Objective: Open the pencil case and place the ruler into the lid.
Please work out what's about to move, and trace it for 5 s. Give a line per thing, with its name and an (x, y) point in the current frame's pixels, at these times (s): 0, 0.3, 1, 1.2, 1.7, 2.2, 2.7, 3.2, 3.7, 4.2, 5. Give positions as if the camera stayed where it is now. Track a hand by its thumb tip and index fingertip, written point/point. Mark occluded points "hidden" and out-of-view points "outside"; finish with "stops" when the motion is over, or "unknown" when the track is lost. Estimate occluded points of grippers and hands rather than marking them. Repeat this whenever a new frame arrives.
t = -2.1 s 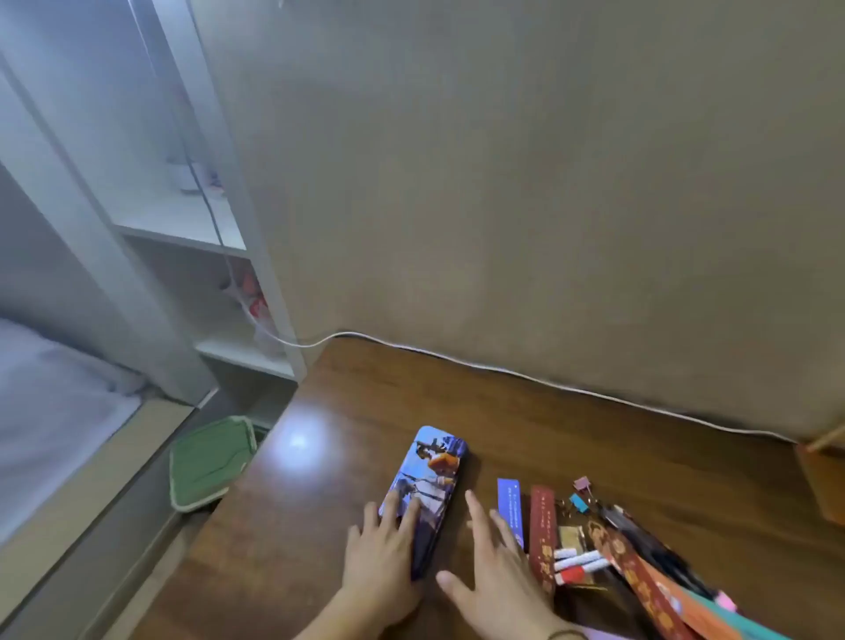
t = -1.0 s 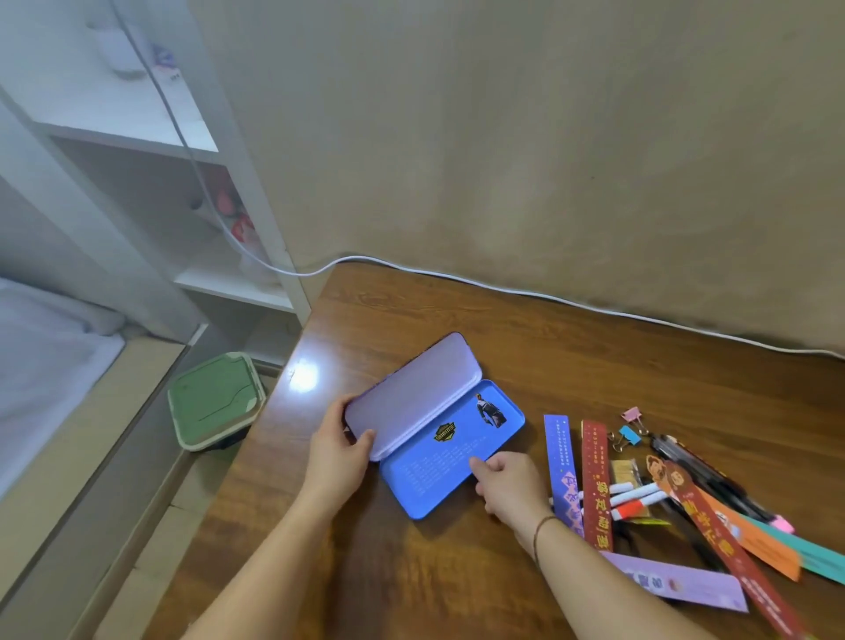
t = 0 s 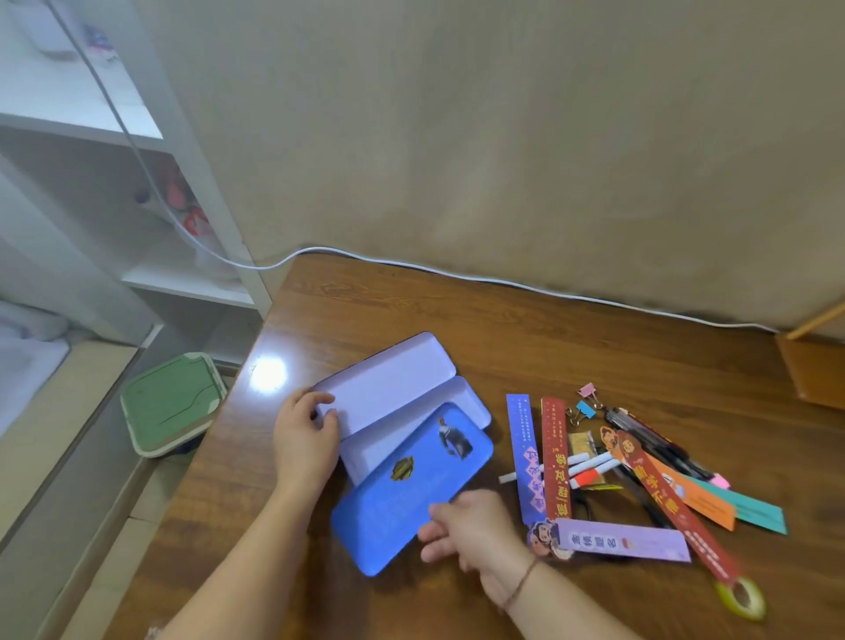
blue inner tray: (412, 488) (407, 555) stops
lilac bookmark ruler: (611, 540) (611, 540) (607, 544) (617, 538) (586, 429) (556, 439) (602, 492) (578, 462) (605, 480) (602, 482) (622, 479)
red bookmark ruler: (671, 504) (671, 504) (671, 504) (671, 504) (671, 504) (673, 518) (650, 501) (589, 486) (618, 500) (619, 472) (640, 459)
orange bookmark ruler: (684, 488) (684, 488) (684, 488) (684, 488) (684, 488) (684, 488) (684, 488) (646, 473) (658, 516) (611, 495) (620, 483)
teal bookmark ruler: (737, 505) (737, 505) (737, 505) (737, 505) (737, 505) (737, 505) (737, 505) (737, 505) (737, 505) (737, 505) (612, 467)
left hand: (327, 413)/(332, 401) (354, 416)/(355, 405) (521, 458)/(529, 442) (553, 450)/(551, 438) (600, 422)/(618, 435) (557, 434)/(583, 426) (615, 490)/(629, 482) (602, 476)/(608, 470) (622, 501)/(639, 499) (621, 496)/(628, 490) (627, 500)/(647, 504)
right hand: (440, 511)/(432, 521) (422, 579)/(414, 584) (644, 552)/(640, 509) (654, 555)/(650, 533) (676, 491)/(662, 479) (674, 532)/(691, 532) (646, 523)/(646, 520) (665, 492)/(670, 465) (660, 532)/(682, 520) (706, 493)/(713, 476) (659, 521)/(650, 521)

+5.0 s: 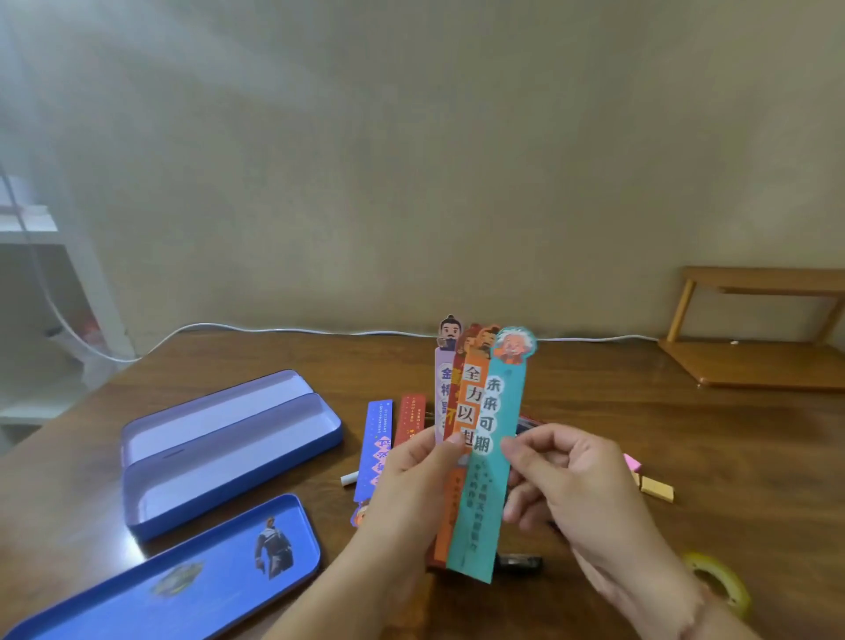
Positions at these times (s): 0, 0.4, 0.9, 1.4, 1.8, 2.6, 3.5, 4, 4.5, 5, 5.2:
lilac bookmark ruler: (445, 396) (347, 366) (322, 366) hidden hidden hidden hidden hidden hidden hidden hidden
orange bookmark ruler: (466, 429) (363, 370) (327, 359) hidden hidden hidden hidden hidden hidden hidden hidden
teal bookmark ruler: (490, 455) (388, 401) (354, 399) (402, 462) (442, 495) (320, 488) hidden hidden hidden hidden hidden
dark red bookmark ruler: (409, 425) (409, 425) (400, 451) (496, 388) (482, 532) (324, 395) hidden hidden hidden hidden hidden
blue-purple bookmark ruler: (375, 458) (375, 458) (375, 458) (375, 458) (375, 458) (375, 458) (537, 425) (495, 551) (539, 454) (516, 439) (483, 447)
left hand: (464, 429)/(491, 432) (384, 391)/(401, 385) (351, 388)/(370, 391) (389, 385)/(451, 435) (457, 483)/(474, 495) (329, 380)/(365, 383) (537, 491)/(498, 403) (543, 528)/(576, 537) (478, 448)/(483, 450) (471, 464)/(464, 415) (429, 475)/(425, 423)
right hand: (500, 439)/(499, 454) (441, 490)/(445, 457) (407, 512)/(408, 510) (596, 390)/(577, 381) (564, 415)/(535, 414) (369, 585)/(372, 537) (579, 396)/(582, 378) (548, 430)/(533, 437) (593, 392)/(602, 414) (574, 407)/(584, 411) (550, 434)/(548, 426)

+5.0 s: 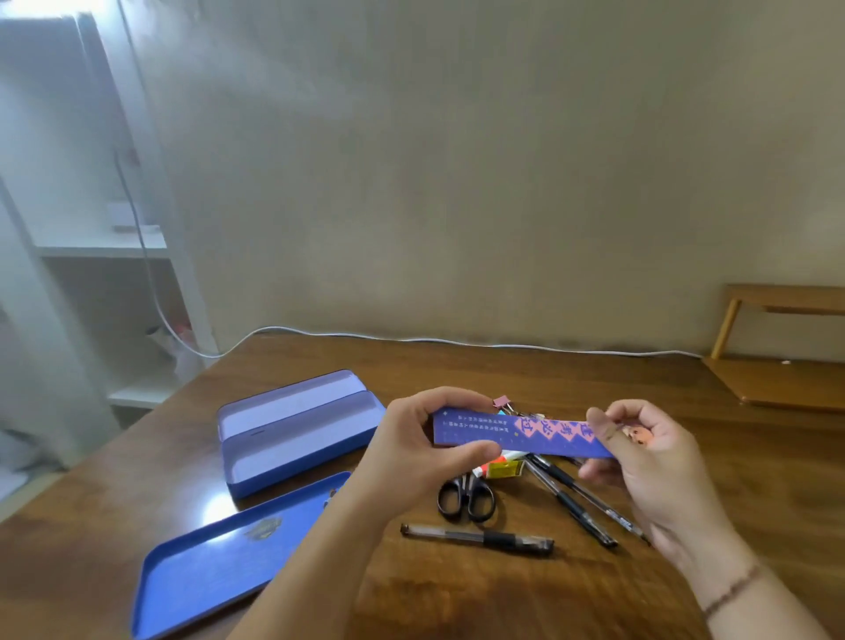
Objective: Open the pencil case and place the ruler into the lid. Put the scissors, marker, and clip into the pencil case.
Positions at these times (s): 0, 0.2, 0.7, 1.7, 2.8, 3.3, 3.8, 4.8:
blue hinged pencil case: (298, 430) (298, 430) (298, 430) (298, 430) (370, 452) (377, 465) (395, 468) (400, 454)
blue-purple bookmark ruler: (539, 434) (510, 437) (304, 405) (277, 437) (368, 463) stops
black-handled scissors: (467, 488) (467, 488) (467, 488) (467, 488) (467, 488) (495, 507) (445, 502) (349, 494)
left hand: (498, 450)/(494, 411) (464, 455)/(462, 415) (283, 424)/(284, 389) (255, 503)/(287, 443) (338, 537)/(329, 528) (353, 484)/(336, 474) (334, 473)/(344, 464) (313, 456)/(342, 448)
right hand: (590, 409)/(602, 415) (567, 430)/(568, 425) (359, 428)/(349, 419) (344, 404)/(351, 400) (500, 533)/(473, 522) (514, 522)/(496, 515) unknown

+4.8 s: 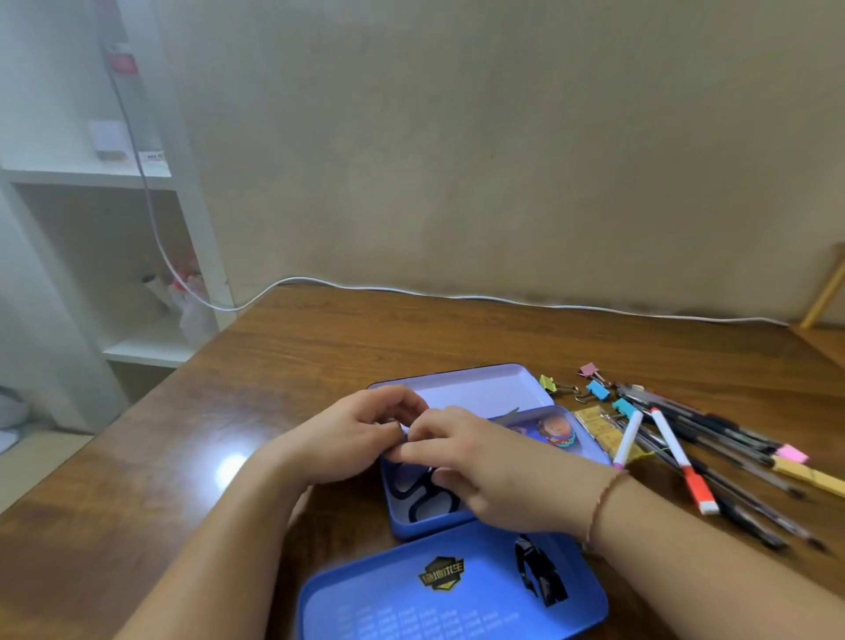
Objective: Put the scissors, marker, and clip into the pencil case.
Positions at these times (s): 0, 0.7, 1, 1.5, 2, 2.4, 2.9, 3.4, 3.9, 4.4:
blue hinged pencil case: (486, 429) (476, 445) stops
white marker with magenta band: (627, 442) (627, 442) (622, 472) (663, 425) (488, 416) (455, 443) (472, 445) stops
white marker with orange band: (630, 539) (630, 539) (630, 539) (630, 539) (630, 539) (630, 539) (622, 532) (492, 438) (463, 448) (462, 447)
left hand: (396, 433)/(432, 424) (440, 464)/(450, 465) (438, 452)/(457, 423) (414, 470)/(445, 407) (397, 453)/(438, 397) (420, 443)/(438, 416) (424, 439)/(440, 427) (418, 433)/(435, 430) (456, 450)/(459, 441) (452, 446)/(448, 447)
right hand: (434, 467)/(387, 449) (679, 452)/(657, 434) (614, 466)/(588, 444) (648, 443)/(641, 408) (517, 387)/(530, 376) (478, 418)/(497, 403) (653, 564)/(621, 536) (519, 438)/(505, 432) (488, 437)/(485, 432) (499, 453)/(490, 439)

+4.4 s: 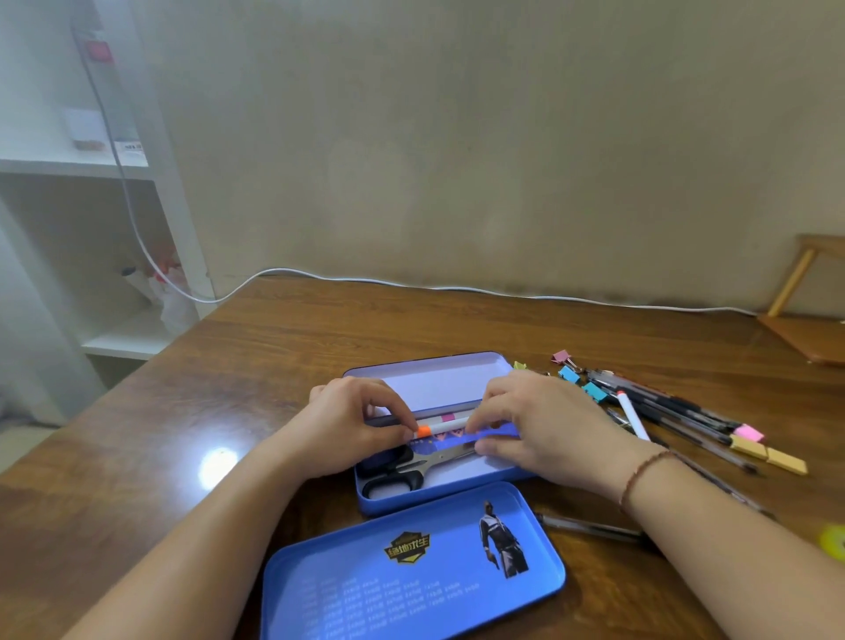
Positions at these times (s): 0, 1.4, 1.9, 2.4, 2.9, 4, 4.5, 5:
white marker with red cap: (634, 420) (459, 431) (457, 439) (455, 436) (466, 433) stops
blue binder clip: (569, 375) (569, 375) (569, 375) (569, 375) (569, 375) (567, 372) (526, 413) (521, 406)
left hand: (420, 426)/(418, 429) (417, 426)/(434, 425) (423, 427)/(434, 426) (425, 433)/(429, 428) (436, 473)/(450, 415) (439, 440)/(457, 426) (438, 440)/(456, 424) (442, 447)/(456, 439)
right hand: (466, 433)/(460, 420) (465, 411)/(472, 410) (454, 411)/(463, 415) (448, 405)/(468, 410) (693, 426)/(701, 419) (566, 366)/(575, 372) (522, 398)/(520, 393) (527, 362)/(502, 346)

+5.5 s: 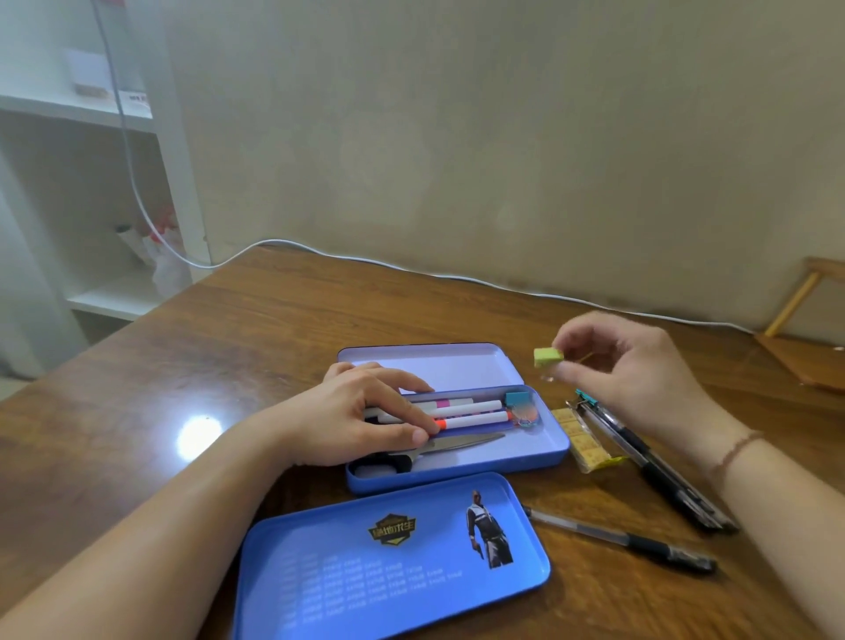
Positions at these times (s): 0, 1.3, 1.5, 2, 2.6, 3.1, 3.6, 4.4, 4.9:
yellow-green binder clip: (547, 356) (547, 447) (547, 447) (547, 447) (547, 447) (547, 447) (547, 447) (547, 447) hidden
pink binder clip: (562, 355) (562, 355) (558, 357) (566, 353) (539, 419) (544, 431) (544, 431) (544, 431) hidden
teal binder clip: (586, 396) (586, 396) (586, 396) (586, 396) (586, 396) (586, 396) (586, 396) (601, 386) (533, 427)
left hand: (430, 432)/(448, 429) (433, 432)/(453, 418) (432, 431)/(453, 413) (431, 433)/(452, 413) (425, 434)/(448, 419) (427, 436)/(447, 419) (430, 438)/(451, 407) stops
right hand: (549, 370)/(553, 356) (581, 358)/(572, 355) (560, 350)/(554, 335) (552, 348)/(565, 360) (534, 396)/(548, 410) (530, 413)/(543, 407) (727, 442)/(728, 437) (598, 395)/(578, 372) (504, 425)/(528, 414)

